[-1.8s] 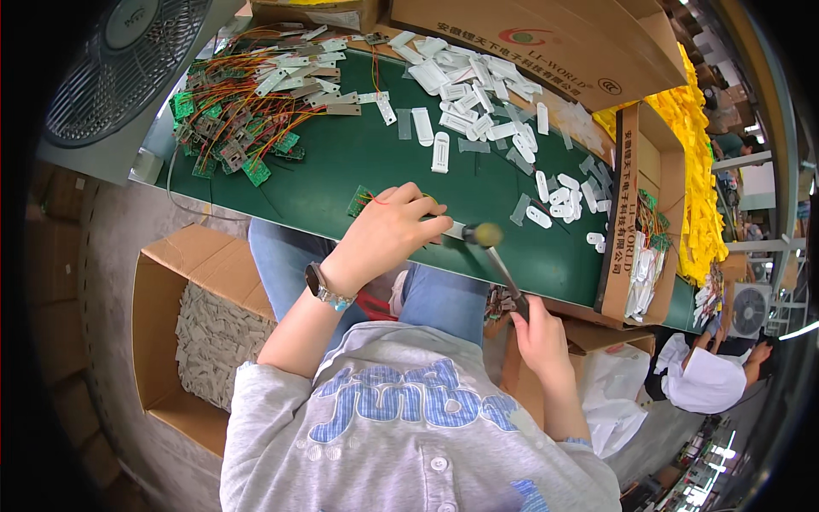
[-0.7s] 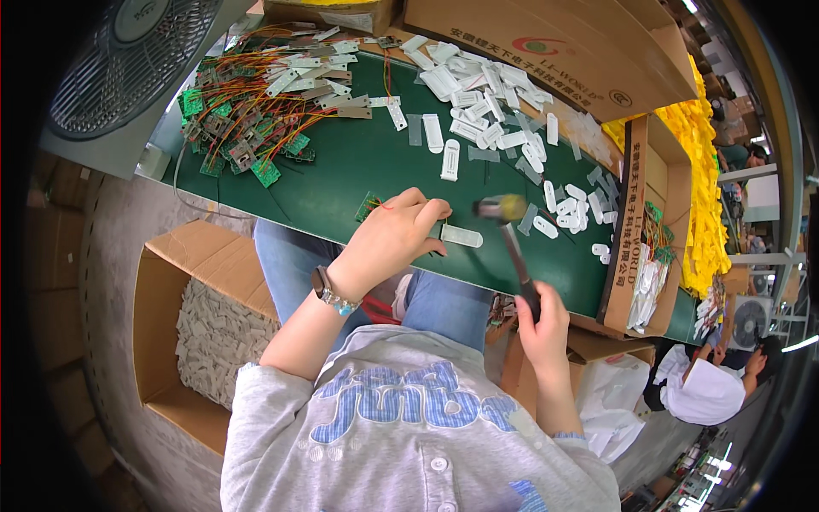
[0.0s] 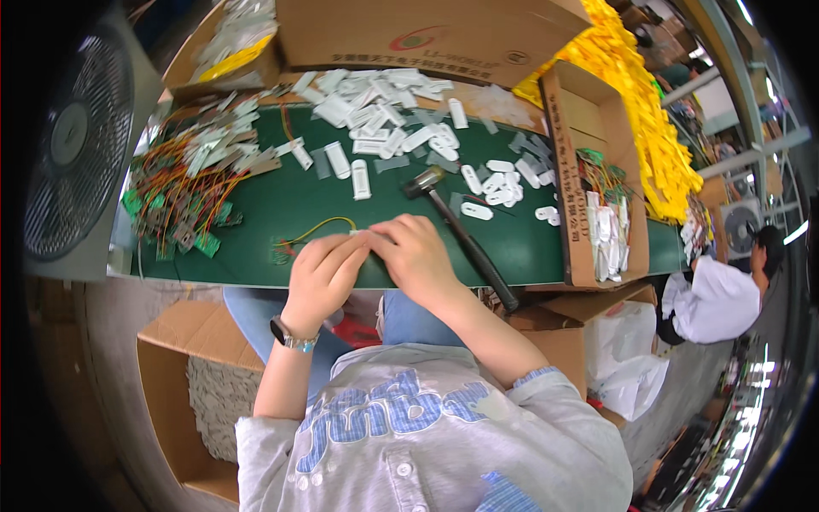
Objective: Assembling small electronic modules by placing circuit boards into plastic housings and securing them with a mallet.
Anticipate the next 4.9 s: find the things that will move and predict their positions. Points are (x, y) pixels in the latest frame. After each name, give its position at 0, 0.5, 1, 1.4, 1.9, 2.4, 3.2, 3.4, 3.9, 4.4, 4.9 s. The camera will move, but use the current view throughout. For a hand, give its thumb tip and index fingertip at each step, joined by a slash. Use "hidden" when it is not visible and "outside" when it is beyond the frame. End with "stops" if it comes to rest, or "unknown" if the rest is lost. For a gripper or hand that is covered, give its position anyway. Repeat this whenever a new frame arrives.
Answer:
assembled white module with wired circuit board: (363, 234) (619, 182) hidden hidden hidden hidden hidden hidden hidden hidden hidden
white plastic housing: hidden hidden hidden hidden (413, 156) (405, 252) (399, 248) stops
wired circuit board with white LED strip: hidden hidden hidden hidden hidden hidden (111, 176) (218, 138) (267, 230) (323, 237) (326, 237)
left hand: (361, 261)/(366, 245) (345, 233)/(348, 210) (353, 233)/(348, 212) (338, 228)/(334, 232) (347, 229)/(341, 224) (258, 177)/(265, 158) (105, 158)/(105, 160) (211, 132)/(207, 140) (270, 210)/(275, 196) (380, 247)/(381, 243) (383, 248)/(380, 244)
right hand: (384, 250)/(369, 232) (625, 199)/(626, 175) (536, 176)/(537, 171) (397, 119)/(406, 113) (416, 157)/(406, 139) (413, 258)/(406, 240) (408, 260)/(399, 237) (410, 260)/(400, 238) (412, 262)/(399, 239) (410, 262)/(405, 226) (413, 265)/(401, 251)

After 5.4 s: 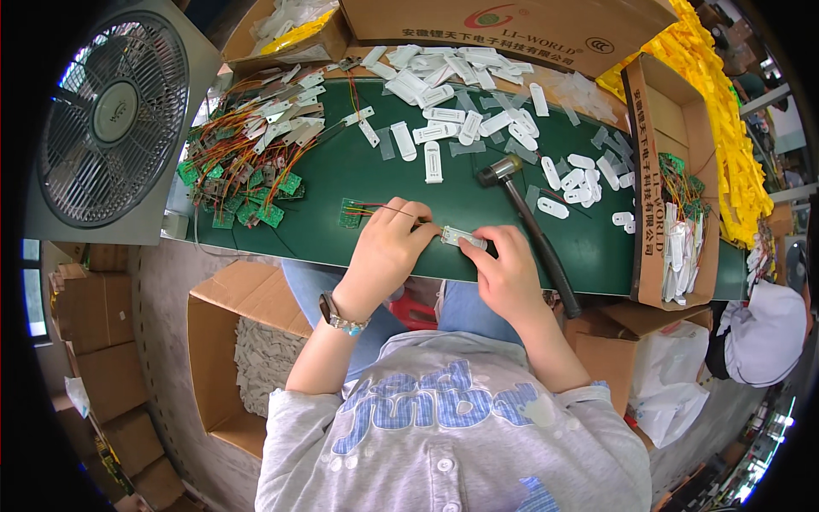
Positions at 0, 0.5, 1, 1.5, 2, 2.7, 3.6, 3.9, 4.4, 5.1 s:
black-handled mallet: (531, 227) (531, 227) (531, 227) (531, 227) (531, 227) (531, 227) (531, 227) (531, 227) (531, 227) (572, 230)
wired circuit board with white LED strip: (394, 212) (396, 218) (398, 227) (395, 220) (409, 204) (408, 203) (414, 202) stops
left hand: (424, 240)/(432, 232) (425, 252)/(432, 236) (421, 263)/(431, 249) (430, 247)/(434, 228) (428, 249)/(441, 226) (435, 246)/(446, 231) (444, 251)/(453, 220) (444, 253)/(453, 219) (444, 252)/(448, 231) (446, 249)/(451, 230)
right hand: (480, 262)/(465, 243) (470, 264)/(461, 241) (469, 262)/(458, 243) (479, 257)/(459, 243) (474, 258)/(460, 247) (515, 181)/(510, 177) (482, 249)/(483, 237) (468, 255)/(459, 241) (470, 253)/(457, 239) (550, 294)/(553, 293)

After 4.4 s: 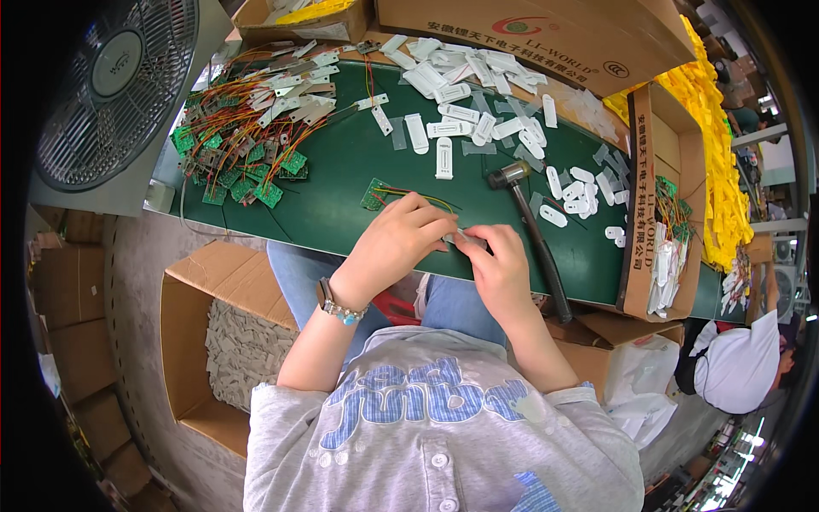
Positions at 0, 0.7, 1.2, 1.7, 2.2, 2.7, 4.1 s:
black-handled mallet: (532, 230) (569, 239) (520, 281) (578, 282) (570, 225) (550, 211) (550, 211)
left hand: (443, 248)/(450, 228) (445, 246)/(453, 227) (444, 246)/(452, 228) (447, 247)/(451, 217) (447, 247)/(448, 209) (424, 237)/(440, 208) (420, 232)/(442, 207)
right hand: (468, 252)/(457, 236) (541, 298)/(544, 297) (544, 323)/(553, 314) (545, 319)/(556, 307) (560, 278)/(574, 259) (470, 245)/(463, 216) (456, 134)/(449, 119)

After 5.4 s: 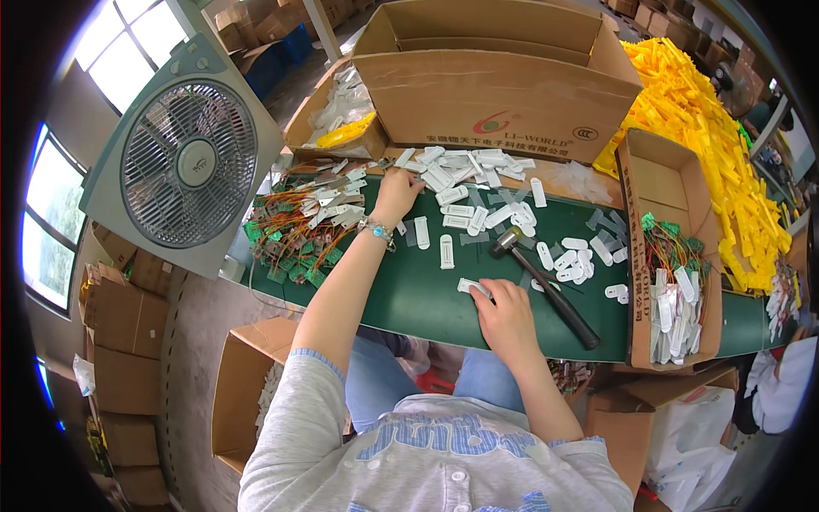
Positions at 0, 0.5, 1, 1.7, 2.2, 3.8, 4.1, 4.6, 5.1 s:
white plastic housing: (473, 288) (466, 304) (467, 312) (465, 314) (471, 317) (461, 318) stops
wired circuit board with white LED strip: (390, 192) (390, 192) (390, 192) (369, 209) (408, 295) (406, 308) (407, 311) (405, 309) (407, 303)
clear plastic cover: hidden (401, 215) (409, 269) stops
left hand: (419, 184)/(407, 180) (406, 231)/(400, 199) (390, 227)/(393, 210) (358, 164)/(363, 156) (453, 317)/(453, 310) (436, 327)/(439, 322) (431, 339)/(440, 326) (432, 328)/(436, 319) (437, 325)/(448, 306)
right hand: (482, 308)/(473, 289) (482, 317)/(471, 300) (483, 327)/(474, 314) (482, 327)/(473, 311) (481, 327)/(475, 297) (470, 336)/(467, 319) stops

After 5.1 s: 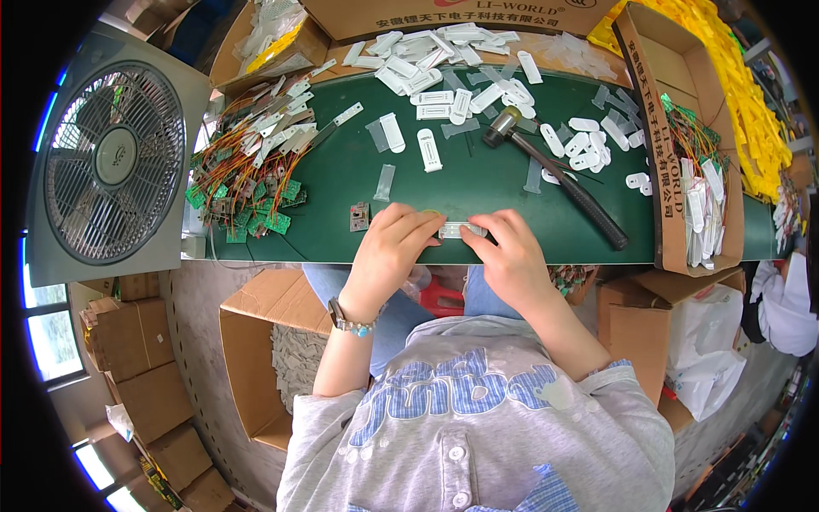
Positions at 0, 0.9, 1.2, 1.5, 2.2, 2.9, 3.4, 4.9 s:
black-handled mallet: (557, 172) (557, 172) (557, 172) (557, 172) (557, 172) (557, 172) (557, 172) (573, 246)
wired circuit board with white LED strip: (392, 225) (408, 213) (406, 215) (405, 216) (400, 216) (403, 217) (409, 212) (411, 211)
clear plastic cover: (384, 182) (384, 182) (390, 186) (398, 181) (462, 222) (463, 224) (470, 223) (471, 224)
left hand: (433, 243)/(442, 218) (451, 242)/(456, 223) (455, 241)/(461, 222) (454, 239)/(459, 222) (455, 240)/(445, 210) unknown
right hand: (479, 248)/(467, 230) (488, 227)/(474, 218) (416, 180)/(397, 176) (421, 184)/(406, 174) (487, 229)/(473, 213) (488, 233)/(468, 220) (488, 235)/(463, 222) (572, 283)/(584, 273)

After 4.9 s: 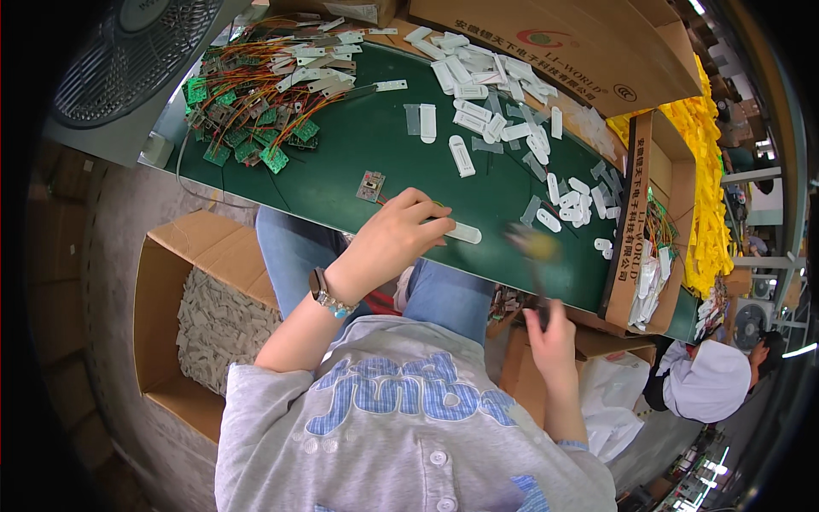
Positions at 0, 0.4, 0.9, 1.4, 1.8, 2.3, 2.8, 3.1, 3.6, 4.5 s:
black-handled mallet: (537, 280) (510, 272) (521, 259) (529, 224) stops
white plastic housing: (462, 232) (462, 231) (462, 230) (469, 231) (465, 237) (697, 244) hidden hidden hidden hidden
wired circuit board with white LED strip: (409, 201) (410, 200) (403, 201) (418, 204) (419, 216) (683, 200) hidden hidden hidden hidden
clear plastic cover: (465, 233) (462, 231) (463, 230) (470, 231) (465, 237) (697, 244) hidden hidden hidden hidden
white plastic housing: (427, 123) (427, 123) (427, 123) (427, 123) (427, 123) (427, 123) (427, 123) (433, 118) (446, 215) (448, 215)
wired circuit board with white LED strip: (354, 92) (354, 92) (354, 92) (354, 92) (354, 92) (354, 92) (354, 92) (354, 92) (354, 92) (326, 67)
left hand: (439, 245)/(446, 230) (441, 246)/(446, 229) (441, 244)/(440, 207) (443, 279)/(462, 258) (298, 509)/outside (416, 279)/(478, 275) (372, 177)/(386, 149) (372, 179)/(387, 150) (348, 97)/(351, 84) (342, 57)/(341, 51)
right hand: (527, 312)/(538, 306) (518, 309)/(531, 302) (509, 304)/(524, 293) (544, 272)/(555, 256) (461, 248)/(456, 222) (681, 240)/(697, 230) (560, 185)/(560, 170) (423, 158)/(429, 123) (445, 247)/(440, 220) (443, 248)/(438, 221)

